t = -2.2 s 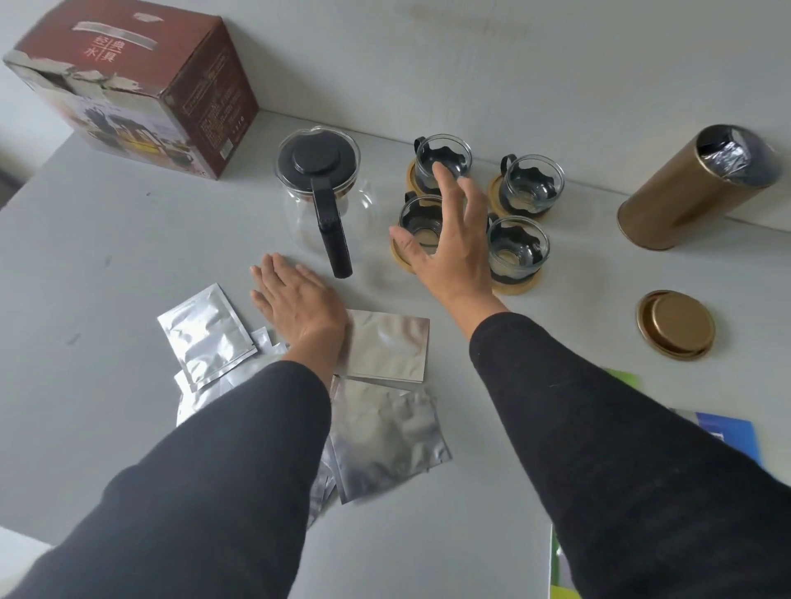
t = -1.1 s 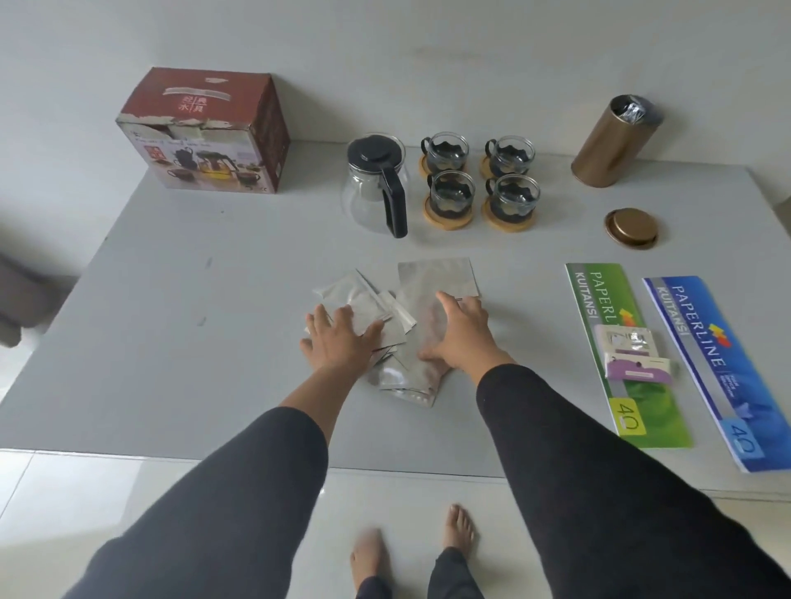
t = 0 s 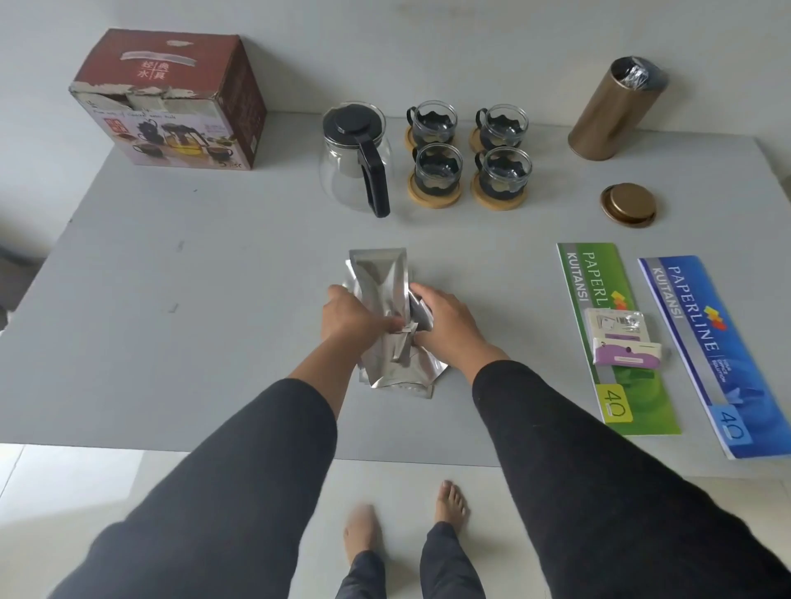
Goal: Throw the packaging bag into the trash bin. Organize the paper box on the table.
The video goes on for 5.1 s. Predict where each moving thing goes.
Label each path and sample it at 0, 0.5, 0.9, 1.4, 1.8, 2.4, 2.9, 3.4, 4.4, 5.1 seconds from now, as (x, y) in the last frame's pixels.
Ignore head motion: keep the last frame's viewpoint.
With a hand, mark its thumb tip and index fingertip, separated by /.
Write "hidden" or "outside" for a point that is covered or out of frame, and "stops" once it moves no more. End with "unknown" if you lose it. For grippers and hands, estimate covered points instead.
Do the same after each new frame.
silver foil packaging bags: (394, 324) (405, 325) (396, 332) (382, 338) (378, 321) (615, 317) outside (705, 525) hidden hidden
left hand: (405, 320)/(355, 299) (401, 319)/(389, 313) (390, 331)/(382, 323) (377, 343)/(372, 335) (374, 333)/(371, 320) (670, 349)/(636, 317) outside (743, 558)/(720, 522) outside (636, 353)/(593, 334)
right hand: (414, 333)/(410, 281) (415, 336)/(431, 292) (417, 338)/(428, 322) (407, 351)/(406, 344) (401, 342)/(398, 328) (672, 368)/(681, 349) outside (758, 582)/(757, 577) outside (715, 362)/(704, 359)

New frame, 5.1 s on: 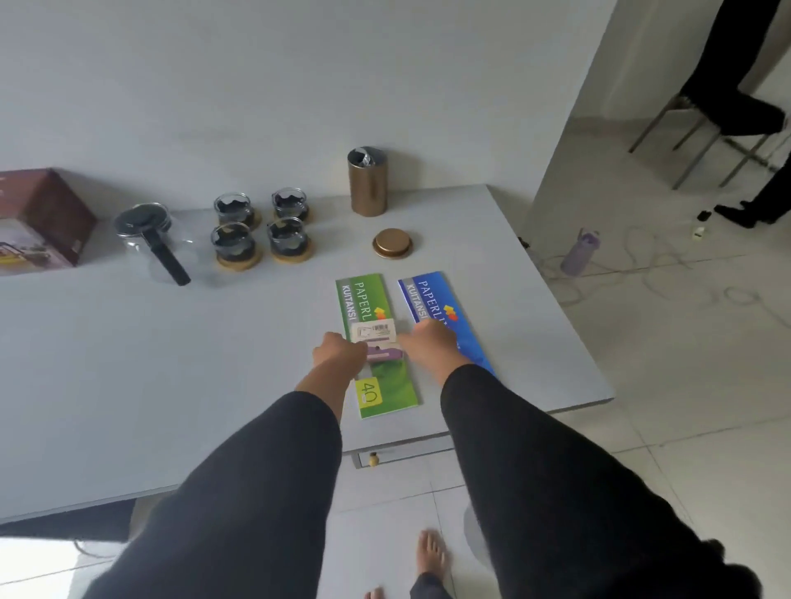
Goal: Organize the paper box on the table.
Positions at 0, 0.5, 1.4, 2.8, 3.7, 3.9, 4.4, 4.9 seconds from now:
green Paperline receipt book with small purple-white boxes: (376, 345) (376, 343) (429, 327) (402, 336) (464, 348) (460, 333) (447, 254) (436, 235)
blue Paperline receipt book: (442, 315) (442, 315) (442, 315) (442, 315) (464, 275) (456, 256) (439, 216) (426, 183)
left hand: (358, 345)/(341, 339) (359, 325)/(353, 339) (414, 297)/(397, 312) (391, 314)/(370, 305) (450, 328)/(444, 324) (445, 311)/(438, 308) (434, 236)/(425, 236) (424, 217)/(418, 223)
right hand: (406, 338)/(413, 339) (390, 326)/(397, 324) (433, 299)/(441, 298) (409, 323)/(423, 309) (472, 331)/(483, 336) (465, 314)/(473, 319) (453, 235)/(461, 236) (443, 219)/(445, 218)

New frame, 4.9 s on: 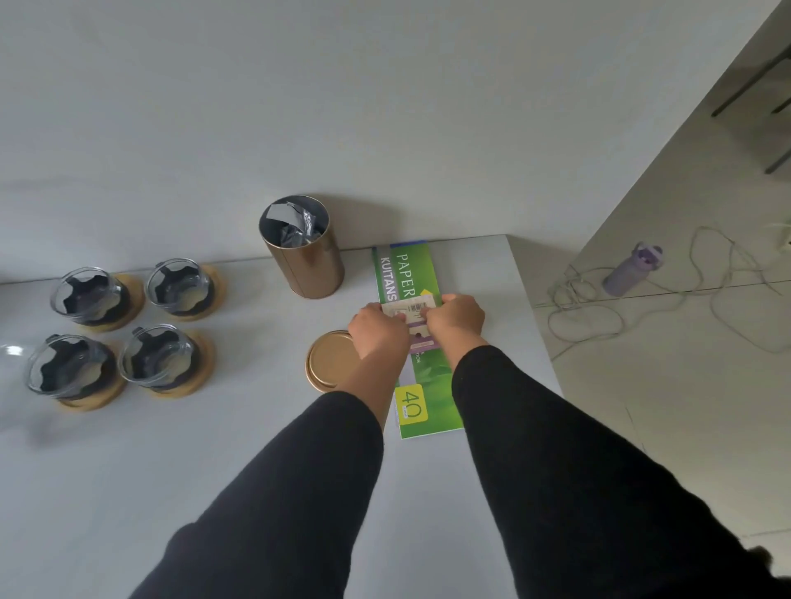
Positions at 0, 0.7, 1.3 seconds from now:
left hand: (397, 310)/(389, 313) (394, 306)/(386, 305) (391, 296)/(377, 296)
right hand: (429, 310)/(435, 302) (428, 303)/(436, 297) (424, 294)/(441, 284)

